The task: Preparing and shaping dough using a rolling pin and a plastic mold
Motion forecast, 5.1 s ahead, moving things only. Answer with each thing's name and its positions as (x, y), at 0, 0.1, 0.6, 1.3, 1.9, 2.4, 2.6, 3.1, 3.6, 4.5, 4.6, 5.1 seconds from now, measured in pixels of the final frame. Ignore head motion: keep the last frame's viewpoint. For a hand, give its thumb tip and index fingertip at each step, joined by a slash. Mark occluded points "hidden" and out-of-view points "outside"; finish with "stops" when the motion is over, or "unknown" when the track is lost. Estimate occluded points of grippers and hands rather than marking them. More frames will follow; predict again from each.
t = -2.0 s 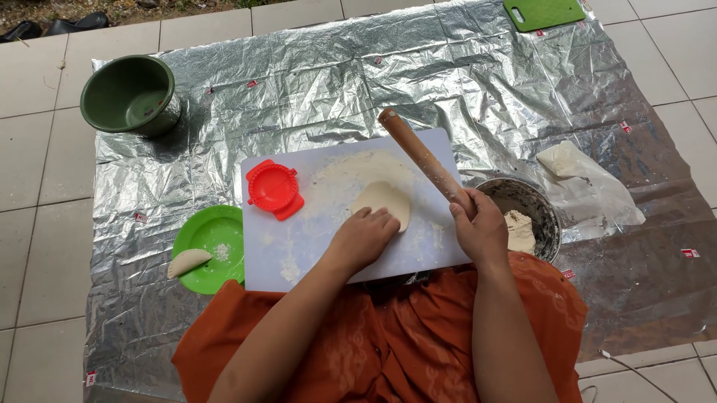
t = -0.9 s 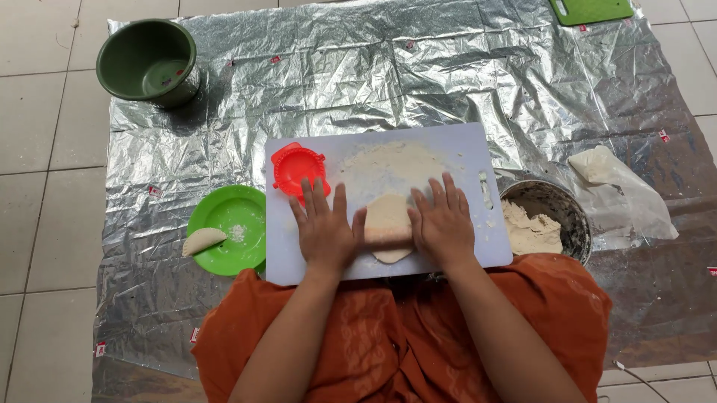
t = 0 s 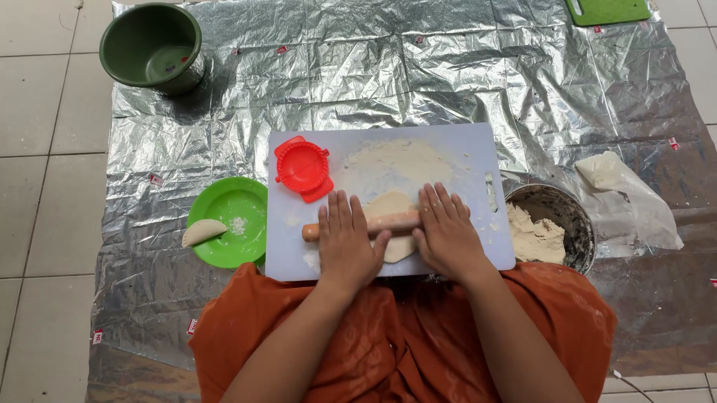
wooden rolling pin: (383, 223) (381, 213) (381, 202) (387, 237) (438, 166) (439, 162) (438, 166) (426, 178) (421, 182) (396, 230) (393, 235) (396, 217)
left hand: (393, 235)/(353, 200) (384, 209)/(348, 177) (391, 213)/(353, 180) (396, 255)/(363, 229) (405, 247)/(394, 233) (378, 211)/(370, 205) (364, 211)/(358, 209) (376, 233)/(366, 234) (380, 232)/(361, 231) (351, 223)/(345, 235) (368, 227)/(347, 207) (375, 222)/(357, 201)
right hand: (414, 232)/(422, 194) (409, 211)/(412, 184) (414, 217)/(408, 176) (411, 252)/(410, 226) (470, 199)/(480, 178) (472, 195)/(482, 174) (470, 197)/(478, 177) (462, 203)/(469, 184) (458, 205)/(463, 186) (434, 244)/(430, 224) (425, 243)/(421, 224) (428, 214)/(437, 189)

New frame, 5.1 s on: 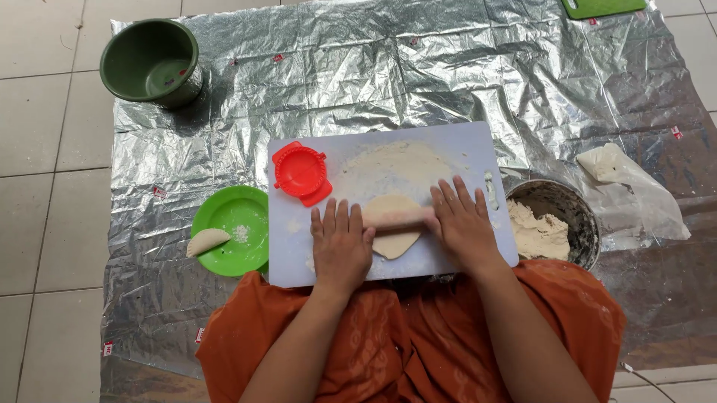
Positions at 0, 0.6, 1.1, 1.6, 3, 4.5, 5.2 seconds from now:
wooden rolling pin: (394, 221) (392, 242) (392, 251) (382, 240) (380, 219) (378, 221) (376, 237)
left hand: (374, 227)/(355, 206) (372, 274)/(351, 235) (360, 267)/(341, 245) (369, 250)/(336, 216) (379, 232)/(347, 203) (374, 217)/(333, 190) (383, 265)/(344, 228)
right hand: (426, 216)/(435, 191) (442, 255)/(436, 230) (420, 257)/(422, 236) (412, 229)/(430, 205) (435, 228)/(421, 201) (404, 218)/(414, 199) (401, 251)/(412, 215)

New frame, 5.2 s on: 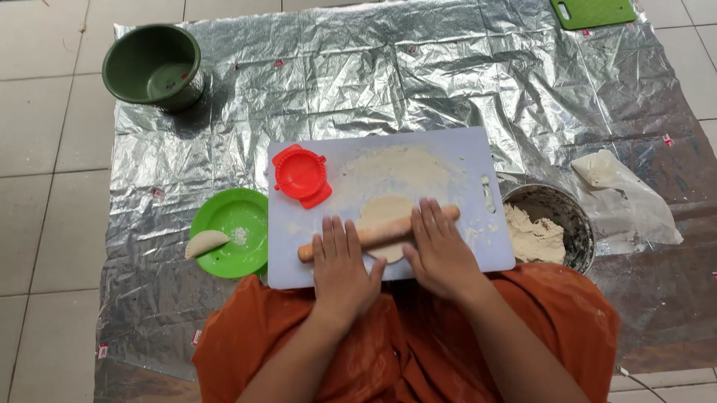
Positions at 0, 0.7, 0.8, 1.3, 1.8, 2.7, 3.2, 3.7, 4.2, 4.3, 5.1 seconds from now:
wooden rolling pin: (380, 234) (379, 213) (380, 228) (385, 245) (447, 177) (445, 176) (420, 213) (411, 233) (409, 238) (408, 230) (406, 230)
left hand: (386, 262)/(349, 224) (377, 215)/(337, 187) (391, 248)/(349, 216) (399, 272)/(362, 236) (377, 213)/(362, 190) (390, 233)/(387, 238) (360, 221)/(358, 224) (402, 247)/(365, 221) (406, 254)/(357, 223) (402, 232)/(354, 208) (394, 229)/(351, 200)
right hand: (405, 249)/(416, 213) (420, 210)/(411, 177) (428, 238)/(424, 204) (413, 259)/(402, 230) (474, 204)/(478, 187) (469, 206)/(474, 186) (441, 229)/(442, 212) (429, 233)/(433, 212) (429, 233)/(437, 208) (427, 221)/(434, 205) (413, 238)/(423, 203)

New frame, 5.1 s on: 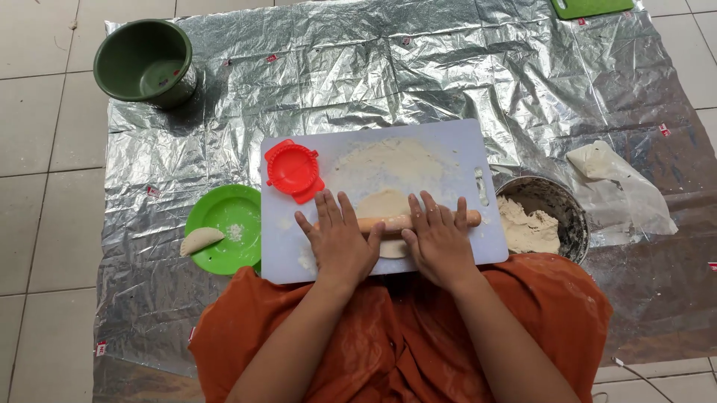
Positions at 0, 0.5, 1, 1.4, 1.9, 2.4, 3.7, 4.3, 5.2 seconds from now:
wooden rolling pin: (395, 225) (397, 235) (397, 244) (397, 238) (394, 216) (396, 226) (414, 215) (428, 211) (379, 231)
left hand: (383, 224)/(340, 196) (393, 253)/(346, 220) (388, 264)/(342, 231) (385, 255)/(350, 220) (379, 207)/(337, 180) (365, 237)/(346, 220) (411, 158)/(390, 130) (404, 176)/(383, 152) (356, 237)/(329, 222)
right hand: (402, 233)/(413, 198) (408, 237)/(414, 207) (428, 245)/(429, 221) (417, 246)/(433, 214) (411, 202)/(418, 177) (430, 236)/(437, 211) (429, 226)/(453, 208) (449, 221)/(472, 202) (406, 216)/(419, 206)

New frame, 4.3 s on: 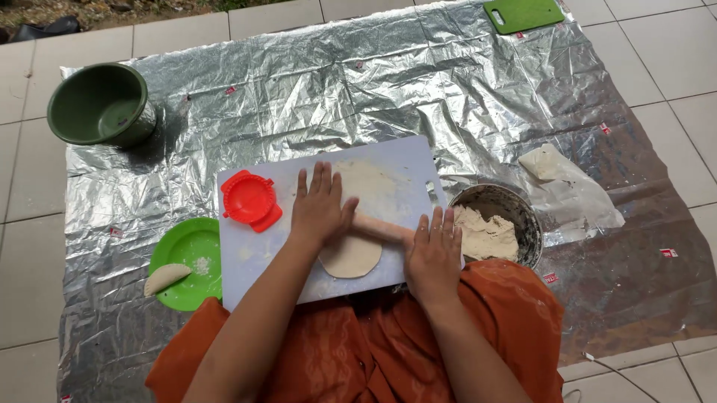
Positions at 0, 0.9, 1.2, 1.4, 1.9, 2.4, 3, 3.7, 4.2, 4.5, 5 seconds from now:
wooden rolling pin: (384, 231) (336, 256) (336, 246) (328, 229) (341, 247) (338, 247) (366, 237) (385, 186) stops
flat round dough wrapper: (351, 245) (351, 245) (351, 245) (351, 245) (351, 245) (351, 245) (351, 245) (351, 245) (342, 246) (340, 246) (363, 223)
red plastic dumpling mold: (250, 200) (250, 200) (250, 200) (250, 200) (250, 200) (250, 200) (250, 200) (246, 204) (259, 214) (267, 226) (338, 249)
left hand: (357, 199)/(337, 177) (317, 264)/(290, 251) (314, 253)/(284, 234) (300, 222)/(264, 208) (323, 253)/(286, 234) (327, 252)/(291, 235) (274, 277)/(252, 253) (258, 234)/(248, 221) (266, 240)/(260, 231) (273, 251)/(269, 244) (317, 243)/(325, 236)
right hand: (405, 238)/(425, 217) (363, 237)/(376, 226) (362, 220)/(370, 199) (344, 187)/(352, 167) (368, 221)/(379, 198) (367, 223)/(377, 201) (408, 252)/(418, 232) (413, 219)/(427, 201) (358, 241)/(374, 220) (359, 234)/(367, 233) (357, 244)/(360, 236)

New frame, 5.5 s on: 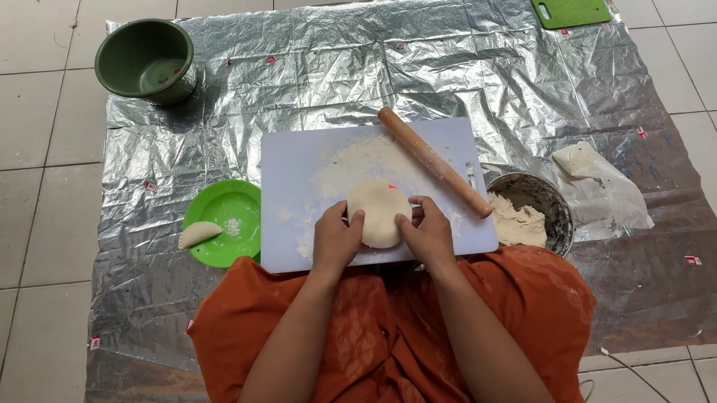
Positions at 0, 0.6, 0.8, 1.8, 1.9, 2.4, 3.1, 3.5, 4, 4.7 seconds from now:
flat round dough wrapper: (379, 213) (376, 212) (373, 212) (383, 212) (379, 209) (369, 200) (388, 212) (387, 212) (387, 212) (383, 197)
red plastic dumpling mold: (379, 217) (376, 217) (373, 217) (385, 214) (381, 211) (365, 217) (388, 231) (387, 231) (387, 230) (372, 213)
left hand: (359, 212)/(353, 206) (366, 213)/(336, 197) (364, 206)/(358, 204) (347, 216)/(362, 210) (359, 220)/(362, 209) (366, 219)/(342, 198) (398, 243)/(366, 204) (396, 238)/(359, 203) (396, 237)/(361, 210) (376, 218)/(342, 187)
right hand: (400, 218)/(410, 202) (394, 212)/(410, 191) (397, 210)/(413, 187) (397, 203)/(404, 184) (399, 204)/(400, 184) (381, 226)/(384, 188) (427, 199)/(391, 209) (427, 197)/(393, 214) (424, 196)/(397, 212) (389, 206)/(401, 179)

